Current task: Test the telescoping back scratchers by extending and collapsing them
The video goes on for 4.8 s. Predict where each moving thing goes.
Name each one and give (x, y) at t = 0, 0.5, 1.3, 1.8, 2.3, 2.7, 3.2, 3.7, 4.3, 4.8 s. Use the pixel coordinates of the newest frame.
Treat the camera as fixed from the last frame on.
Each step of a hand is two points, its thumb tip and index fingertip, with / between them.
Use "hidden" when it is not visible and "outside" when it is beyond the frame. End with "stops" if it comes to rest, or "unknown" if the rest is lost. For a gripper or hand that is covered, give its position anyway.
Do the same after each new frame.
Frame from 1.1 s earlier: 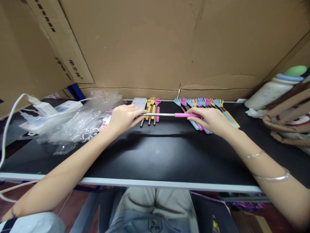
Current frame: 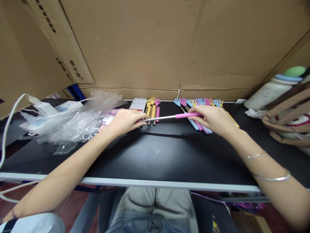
pink telescoping back scratcher: (165, 118) (165, 116) (166, 117) (165, 118) (166, 117) (164, 116) (165, 119) (165, 118) (166, 123) (168, 127)
left hand: (146, 122)/(146, 118) (143, 118)/(144, 116) (146, 118)/(146, 114) (145, 118)/(147, 115) (146, 118)/(147, 115) (144, 116)/(146, 114) (145, 119)/(146, 117) (146, 119)/(146, 117) (147, 122)/(147, 121) (150, 123)/(150, 123)
right hand: (189, 116)/(191, 116) (189, 118)/(193, 119) (188, 118)/(189, 117) (188, 120)/(190, 124) (192, 116)/(192, 117) (190, 112)/(190, 116) (189, 113)/(191, 116) (190, 113)/(193, 111) (185, 118)/(185, 118) (179, 130)/(177, 128)

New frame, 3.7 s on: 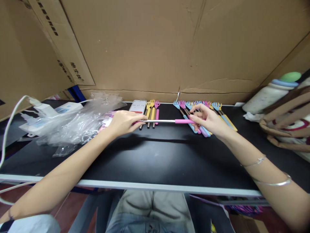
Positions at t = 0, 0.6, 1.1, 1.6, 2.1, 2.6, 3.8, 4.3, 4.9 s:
pink telescoping back scratcher: (164, 121) (165, 126) (167, 130) (167, 126) (169, 126) (167, 125) (162, 124) (160, 119) (159, 118)
left hand: (144, 121)/(145, 119) (146, 125)/(146, 124) (149, 126)/(149, 126) (148, 126)/(149, 125) (150, 126)/(152, 125) (148, 124)/(150, 124) (145, 123)/(148, 121) (142, 119)/(144, 117) (142, 119)/(143, 117)
right hand: (188, 116)/(191, 114) (183, 121)/(183, 121) (177, 133)/(175, 131) (179, 128)/(183, 126) (182, 127)/(185, 126) (182, 127)/(184, 126) (185, 123)/(185, 131) (187, 121)/(186, 121) (190, 116)/(189, 118)

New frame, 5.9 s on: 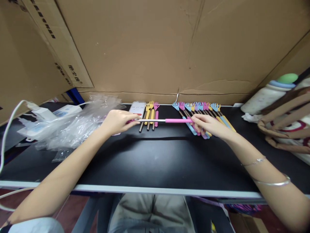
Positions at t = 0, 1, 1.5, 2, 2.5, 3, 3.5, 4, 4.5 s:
pink telescoping back scratcher: (155, 120) (155, 119) (156, 122) (158, 122) (160, 125) (161, 126) (159, 122) (161, 123) (160, 125)
left hand: (139, 121)/(138, 119) (139, 120)/(138, 117) (139, 122)/(139, 120) (142, 123)/(140, 121) (144, 125)/(143, 123) (145, 126)/(143, 125) (144, 123)/(144, 120) (146, 125)/(147, 122) (145, 124)/(146, 122)
right hand: (190, 117)/(195, 125) (191, 122)/(192, 124) (193, 124)/(198, 132) (189, 122)/(190, 126) (184, 126)/(184, 128) (184, 127)/(185, 132) (184, 125)/(185, 123) (186, 122)/(185, 122) (184, 126)/(184, 131)

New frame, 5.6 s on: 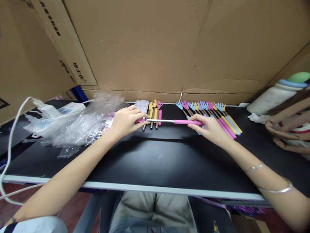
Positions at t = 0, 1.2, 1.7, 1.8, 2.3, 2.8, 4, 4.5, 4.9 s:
left hand: (149, 121)/(147, 117) (149, 123)/(149, 121) (150, 123)/(149, 122) (150, 124)/(150, 123) (151, 123)/(150, 121) (148, 121)/(148, 120) (151, 123)/(151, 122) (147, 119)/(147, 118) (147, 120)/(148, 118)
right hand: (188, 125)/(188, 124) (188, 127)/(190, 126) (187, 128)/(189, 127) (186, 128)/(188, 128) (186, 125)/(186, 127) (189, 125)/(189, 125) (193, 118)/(190, 124) (189, 124)/(189, 123) (190, 125)/(189, 125)

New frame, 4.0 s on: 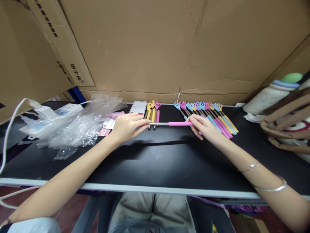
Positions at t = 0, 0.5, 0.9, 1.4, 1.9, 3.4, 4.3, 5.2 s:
right hand: (189, 118)/(187, 124) (186, 124)/(186, 123) (186, 125)/(186, 125) (188, 122)/(189, 126) (186, 123)/(188, 134) (188, 121)/(192, 133) (189, 119)/(189, 118) (187, 119)/(188, 120)

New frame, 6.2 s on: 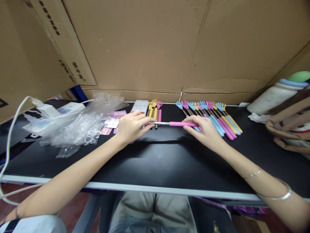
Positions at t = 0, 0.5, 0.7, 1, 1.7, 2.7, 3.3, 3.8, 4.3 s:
pink telescoping back scratcher: (164, 123) (165, 125) (165, 125) (165, 124) (170, 118) (170, 132) (169, 123) (172, 98) (179, 95)
left hand: (153, 123)/(153, 121) (154, 124)/(155, 123) (155, 124)/(155, 123) (155, 123)/(154, 122) (151, 119)/(150, 115) (159, 131)/(158, 130) (152, 123)/(149, 121) (118, 97)/(116, 97) (102, 91)/(101, 90)
right hand: (184, 127)/(183, 124) (184, 127)/(183, 125) (183, 128)/(183, 126) (183, 128)/(183, 126) (189, 121)/(190, 119) (179, 134)/(175, 132) (186, 125)/(184, 124) (225, 103)/(224, 101) (254, 98)/(251, 98)

